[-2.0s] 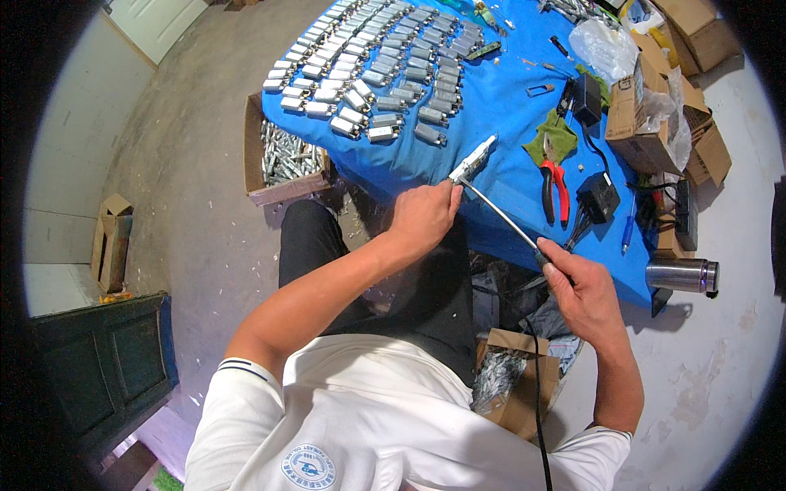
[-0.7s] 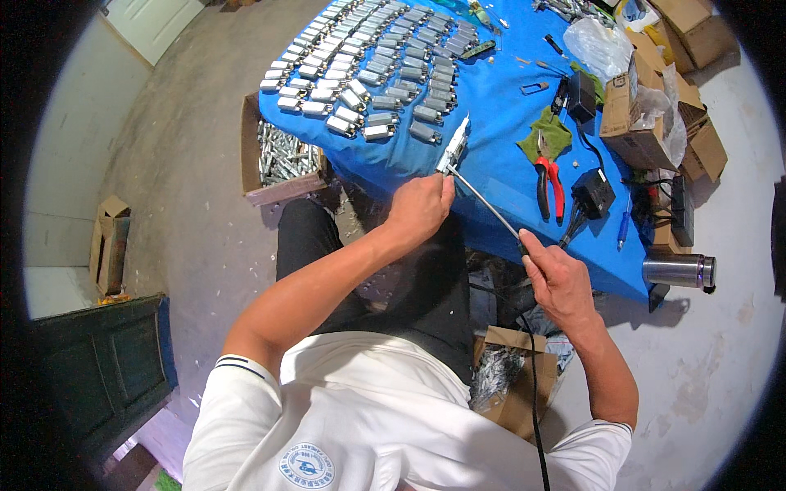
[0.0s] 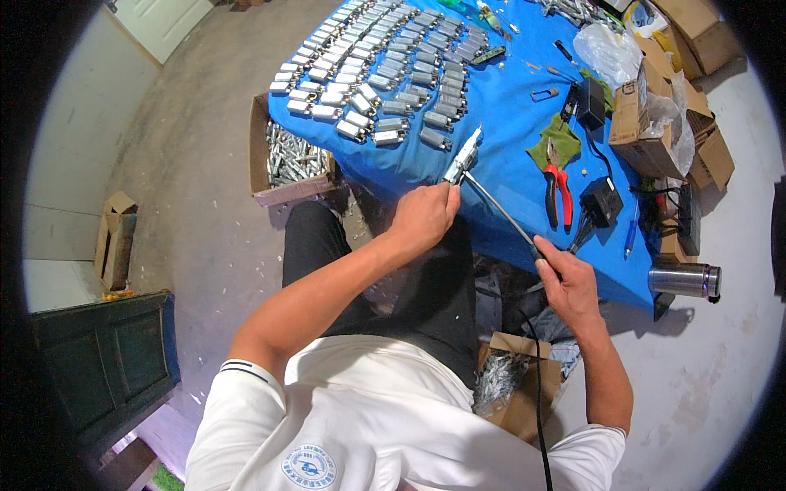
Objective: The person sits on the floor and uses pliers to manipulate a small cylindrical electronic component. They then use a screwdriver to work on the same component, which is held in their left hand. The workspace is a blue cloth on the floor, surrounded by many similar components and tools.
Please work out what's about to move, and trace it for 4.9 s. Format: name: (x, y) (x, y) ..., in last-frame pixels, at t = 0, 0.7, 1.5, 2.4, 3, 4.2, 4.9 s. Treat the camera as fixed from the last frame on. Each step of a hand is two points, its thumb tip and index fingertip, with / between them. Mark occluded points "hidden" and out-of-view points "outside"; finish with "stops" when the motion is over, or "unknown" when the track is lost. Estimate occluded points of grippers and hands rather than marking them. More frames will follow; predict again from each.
screwdriver with teal handle: (531, 242) (534, 232) (530, 230) (530, 145) (505, 141) stops
slim white and silver cylindrical electronic component: (461, 163) (460, 161) (455, 162) (453, 178) (472, 225) (451, 360) (427, 374)
left hand: (457, 189)/(443, 204) (457, 188)/(443, 203) (459, 191)/(442, 209) (450, 196)/(441, 224) (461, 261)/(440, 277) (435, 340)/(429, 355) (438, 344)/(426, 359)
right hand: (541, 264)/(539, 238) (547, 250)/(542, 227) (547, 237)/(531, 229) (527, 167)/(542, 147) (485, 209)/(471, 207) (450, 364)/(457, 361) (423, 386)/(439, 374)

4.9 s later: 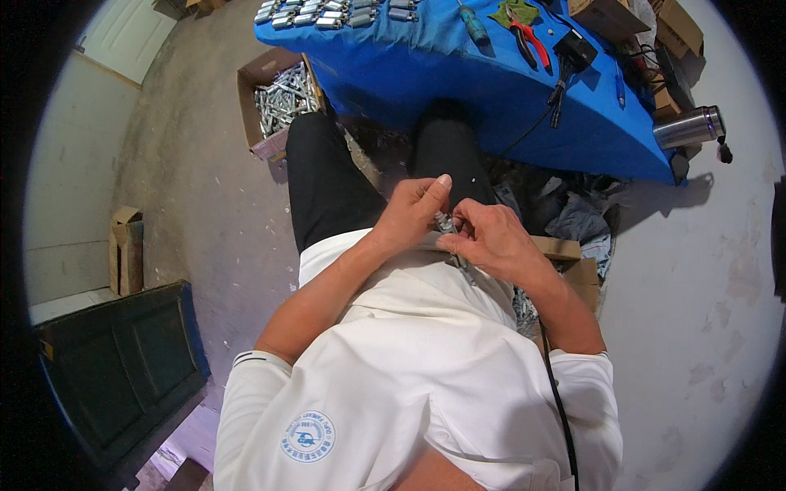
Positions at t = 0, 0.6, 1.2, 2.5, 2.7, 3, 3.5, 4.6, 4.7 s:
slim white and silver cylindrical electronic component: (447, 227) (446, 226) (452, 234) (432, 226) (435, 228) (432, 226) (428, 219) (434, 59) (435, 59)
left hand: (448, 180)/(442, 213) (444, 178)/(440, 211) (453, 184)/(446, 215) (418, 164)/(414, 186) (418, 168)/(421, 175) (403, 151)/(417, 186) (408, 153)/(422, 192) (449, 70)/(440, 88) (449, 69)/(440, 87)
right hand: (445, 242)/(461, 229) (444, 240)/(455, 223) (444, 246)/(458, 235) (444, 245)/(447, 239) (447, 237)/(444, 233) (443, 230)/(439, 227) (433, 241)/(440, 231) (493, 49)/(499, 41) (491, 45)/(497, 37)

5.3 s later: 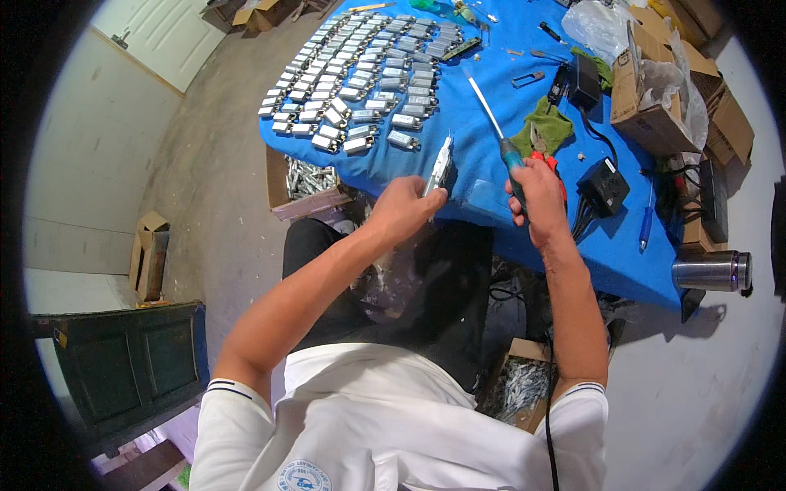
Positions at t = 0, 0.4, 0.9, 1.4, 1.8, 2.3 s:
screwdriver with teal handle: (504, 141) (460, 118) (497, 103) (514, 114) (548, 243) (534, 253)
slim white and silver cylindrical electronic component: (437, 172) (448, 180) (454, 152) (458, 156) (467, 163) (467, 166)
left hand: (444, 194)/(430, 204) (457, 195)/(440, 205) (454, 168)/(428, 168) (449, 174)/(437, 161) (460, 183)/(437, 175) (459, 187)/(437, 178)
right hand: (518, 165)/(510, 176) (453, 153)/(477, 146) (474, 128)/(488, 135) (502, 139)/(523, 136) (555, 272)/(562, 247) (544, 284)/(545, 257)

